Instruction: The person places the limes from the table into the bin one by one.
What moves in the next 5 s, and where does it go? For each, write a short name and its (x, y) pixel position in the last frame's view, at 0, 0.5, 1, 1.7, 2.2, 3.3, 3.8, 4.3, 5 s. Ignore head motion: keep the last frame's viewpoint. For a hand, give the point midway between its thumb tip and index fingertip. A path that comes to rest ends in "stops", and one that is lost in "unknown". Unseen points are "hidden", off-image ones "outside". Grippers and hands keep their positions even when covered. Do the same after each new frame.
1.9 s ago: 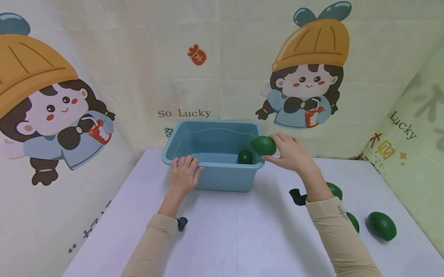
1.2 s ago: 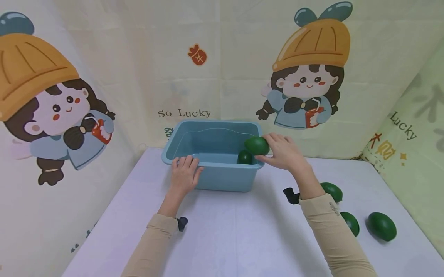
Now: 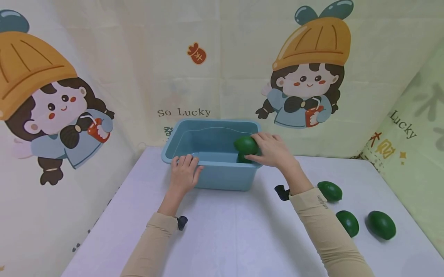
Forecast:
green lime: (246, 146) (242, 146) (240, 147) (238, 147) (237, 147) (218, 155) stops
right hand: (248, 148) (245, 148) (242, 148) (240, 148) (239, 148) (239, 147) (242, 147) (248, 146) (257, 145)

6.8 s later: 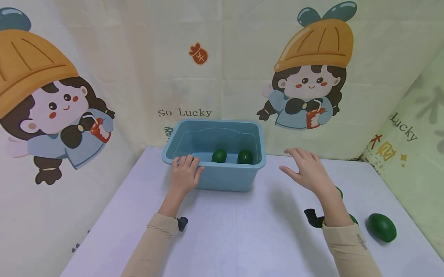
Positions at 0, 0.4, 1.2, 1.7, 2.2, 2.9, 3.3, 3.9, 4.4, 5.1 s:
right hand: (285, 161) (289, 164) (300, 173) (307, 179) (315, 185) (329, 195) (337, 201) (346, 214) (351, 219) (352, 225)

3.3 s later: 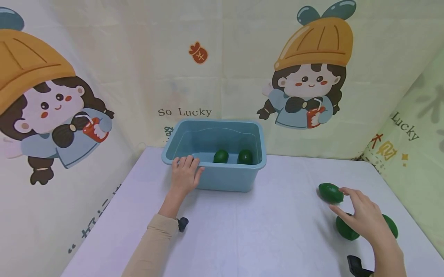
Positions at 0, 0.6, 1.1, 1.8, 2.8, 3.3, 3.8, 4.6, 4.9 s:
green lime: (348, 226) (348, 226) (348, 226) (348, 226) (347, 225) (348, 225) (348, 226) (348, 222) (347, 217)
right hand: (338, 201) (347, 213) (353, 219) (354, 224) (355, 230) (354, 232) (354, 232) (353, 226) (353, 222)

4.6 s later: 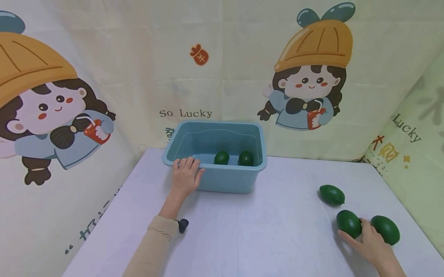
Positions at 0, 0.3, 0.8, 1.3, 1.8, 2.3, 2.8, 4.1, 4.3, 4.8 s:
green lime: (349, 224) (348, 219) (345, 211) (338, 201) (330, 192) (324, 183) (318, 176) (297, 158) (294, 156) (284, 152)
right hand: (355, 228) (354, 224) (350, 214) (343, 205) (334, 195) (328, 186) (321, 179) (299, 161) (296, 160) (287, 154)

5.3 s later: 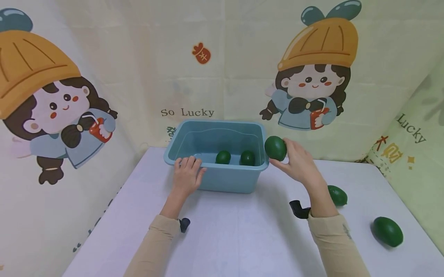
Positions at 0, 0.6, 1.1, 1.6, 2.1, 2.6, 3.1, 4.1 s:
green lime: (275, 148) (262, 145) (254, 143) (246, 143) (241, 144) (239, 144) (231, 158) hidden
right hand: (278, 150) (264, 147) (256, 145) (247, 144) (242, 145) (240, 146) (240, 145) (248, 146)

